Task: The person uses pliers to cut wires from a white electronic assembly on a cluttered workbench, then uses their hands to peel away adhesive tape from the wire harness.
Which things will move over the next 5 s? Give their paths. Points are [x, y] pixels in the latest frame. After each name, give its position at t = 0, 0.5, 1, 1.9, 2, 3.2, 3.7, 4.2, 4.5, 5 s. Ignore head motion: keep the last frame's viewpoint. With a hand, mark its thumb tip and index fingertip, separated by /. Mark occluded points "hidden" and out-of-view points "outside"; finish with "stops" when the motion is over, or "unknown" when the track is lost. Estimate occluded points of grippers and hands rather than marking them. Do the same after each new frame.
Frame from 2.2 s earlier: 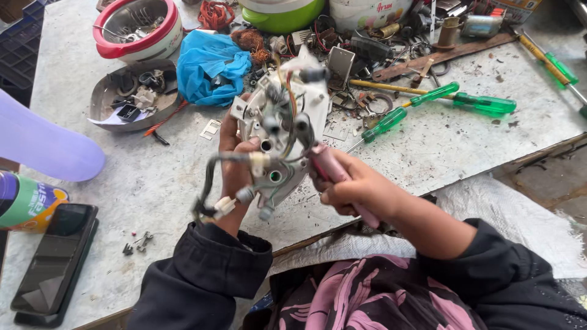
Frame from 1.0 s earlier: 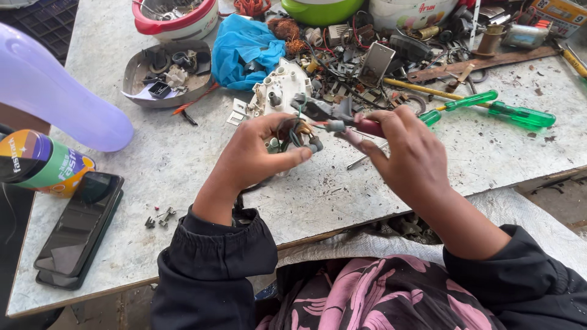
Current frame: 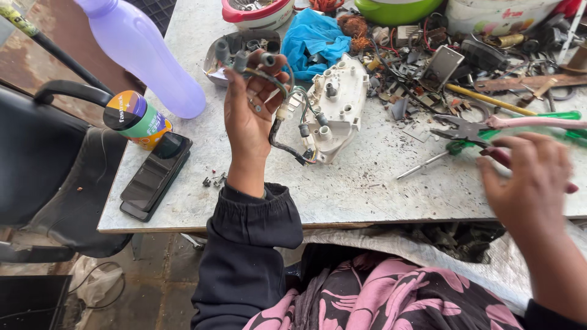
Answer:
wire harness with grey sockets: [283, 108] [325, 201] [347, 234] [359, 241] [361, 239] [271, 212] [262, 216] [288, 227] [370, 240] [405, 221]
left hand: [230, 74]/[262, 55] [304, 214]/[308, 165] [341, 257]/[340, 240] [368, 266]/[362, 245] [367, 265]/[364, 246] [264, 220]/[278, 194] [257, 228]/[270, 204] [292, 236]/[296, 208] [367, 286]/[359, 276] [423, 317]/[434, 298]
right hand: [477, 160]/[494, 147] [346, 221]/[341, 200] [366, 255]/[362, 239] [378, 273]/[372, 258] [378, 272]/[375, 258] [321, 102]/[318, 94] [354, 252]/[330, 230] [426, 259]/[408, 241] [450, 320]/[444, 284] outside/[420, 317]

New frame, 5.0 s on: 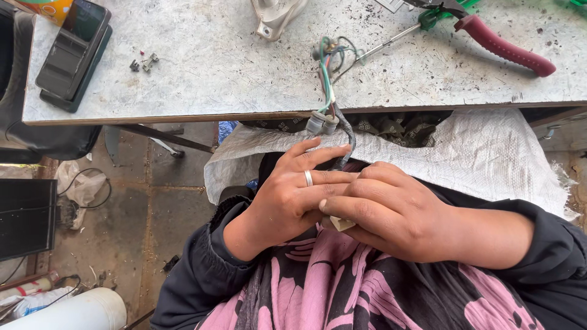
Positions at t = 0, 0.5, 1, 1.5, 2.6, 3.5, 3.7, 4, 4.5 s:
wire harness with grey sockets: [332, 105] [318, 123] [265, 152] [284, 132] [271, 158] [282, 114] [296, 124] [284, 119] [279, 124]
left hand: [342, 206]/[353, 187] [333, 220]/[339, 193] [335, 209]/[345, 188] [336, 199]/[324, 157] [350, 198]/[356, 167] [272, 152]/[310, 141] [283, 162]/[310, 147] [290, 159]/[311, 136] [303, 165]/[310, 131]
right hand: [340, 226]/[328, 202] [359, 220]/[358, 191] [386, 203]/[377, 179] [383, 185]/[375, 160] [378, 175]/[351, 175] [371, 197]/[353, 177] [367, 204]/[361, 166] [350, 203]/[340, 168] [363, 177]/[350, 162]

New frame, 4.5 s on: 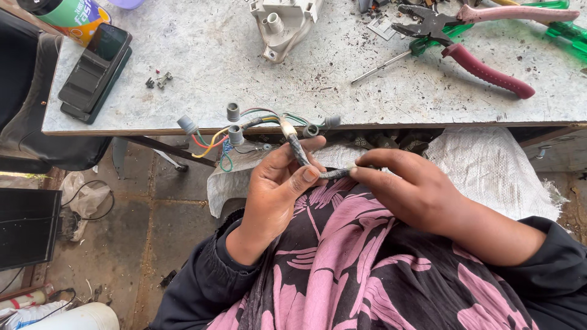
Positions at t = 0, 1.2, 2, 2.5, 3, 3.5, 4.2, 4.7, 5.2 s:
wire harness with grey sockets: [290, 134] [301, 124] [323, 153] [327, 148] [305, 130] [327, 183] [315, 96] [358, 89] [416, 121]
strip of black adhesive tape: hidden hidden hidden hidden hidden [397, 146] [368, 150] [400, 161] hidden
left hand: [311, 172]/[318, 141] [343, 191]/[325, 130] [344, 181]/[352, 170] [344, 176]/[346, 164] [327, 158]/[344, 152] [349, 173]/[357, 153] [341, 131]/[351, 125] [377, 141]/[387, 125] [393, 161]/[403, 138]
right hand: [368, 185]/[356, 170] [364, 182]/[356, 161] [377, 158]/[370, 147] [369, 166]/[366, 136] [368, 184]/[351, 166] [391, 143]/[390, 138] [381, 176]/[381, 158] [411, 140]/[403, 126] [377, 159]/[369, 162]

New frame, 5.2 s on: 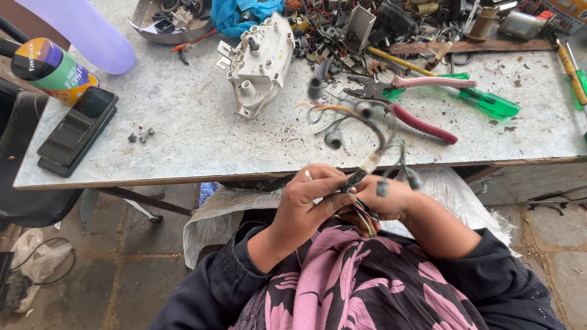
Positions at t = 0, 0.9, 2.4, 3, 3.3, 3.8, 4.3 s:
wire harness with grey sockets: [369, 163] [316, 133] [315, 136] [311, 150] [310, 153] [311, 158] [311, 160]
strip of black adhesive tape: hidden hidden [296, 187] [310, 175] [306, 171] [301, 165] [296, 159]
left hand: [350, 196]/[355, 176] [326, 183]/[323, 179] [319, 182]/[317, 183] [315, 193]/[323, 176] [334, 196]/[343, 162] [346, 209]/[347, 174] [307, 177]/[305, 165]
right hand: [343, 197]/[337, 200] [352, 179]/[342, 164] [357, 178]/[345, 161] [360, 187]/[351, 169] [361, 197]/[349, 188] [366, 199]/[353, 192] [353, 198]/[336, 186]

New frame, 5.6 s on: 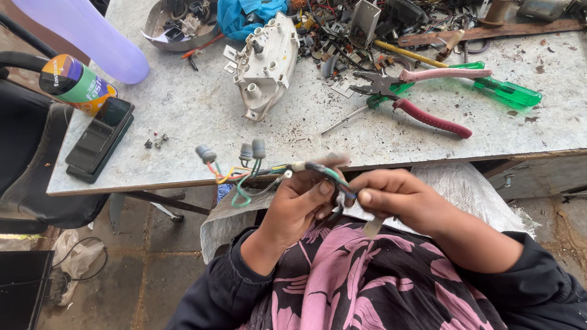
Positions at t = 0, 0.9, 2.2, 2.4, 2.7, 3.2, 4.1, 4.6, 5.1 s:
wire harness with grey sockets: [299, 168] [329, 178] [329, 188] [327, 186] [327, 179] [323, 170] [360, 197] [336, 212] [330, 198]
strip of black adhesive tape: [332, 209] [294, 188] [334, 175] [344, 197] [351, 195] [353, 202] [371, 187] [390, 180] [393, 207]
left hand: [328, 182]/[340, 161] [341, 207]/[323, 162] [319, 171]/[327, 170] [316, 165]/[317, 164] [320, 167]/[316, 165] [323, 170]/[314, 168] [348, 218]/[357, 203] [343, 217]/[350, 206] [329, 190]/[344, 183]
right hand: [365, 196]/[348, 201] [378, 200]/[362, 189] [355, 191]/[350, 182] [352, 216]/[346, 210] [344, 233]/[339, 216] [357, 218]/[344, 198] [402, 202]/[376, 184] [405, 186]/[383, 181] [428, 216]/[398, 214]

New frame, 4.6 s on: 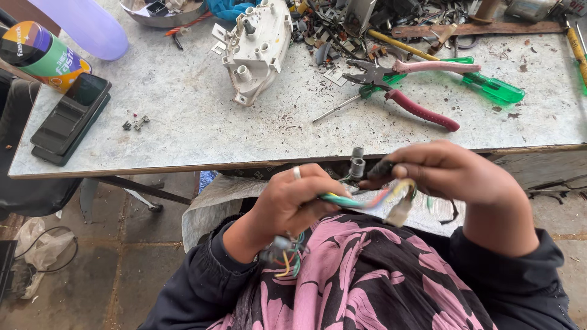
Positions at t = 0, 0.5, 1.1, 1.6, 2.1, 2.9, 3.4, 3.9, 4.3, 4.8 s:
wire harness with grey sockets: [330, 199] [323, 186] [323, 187] [317, 179] [333, 182] [348, 177] [330, 166] [331, 183] [343, 179] [343, 181]
strip of black adhesive tape: [383, 169] [387, 195] [429, 195] [403, 232] [358, 169] [380, 185] [366, 196] [352, 219] [373, 204] hidden
left hand: [337, 205]/[345, 193] [322, 178]/[337, 170] [335, 185]/[346, 178] [325, 169]/[338, 167] [327, 182]/[338, 168] [326, 192]/[337, 173] [309, 178]/[328, 158] [326, 189]/[333, 162] [338, 187]/[345, 160] [325, 192]/[330, 177]
right hand: [399, 174]/[376, 169] [420, 205]/[392, 202] [452, 201]/[418, 194] [419, 237]/[401, 224] [373, 190]/[361, 171] [360, 188]/[380, 180] [378, 203]/[389, 189] [354, 197]/[340, 184] [369, 185]/[371, 181] [363, 186]/[353, 176]

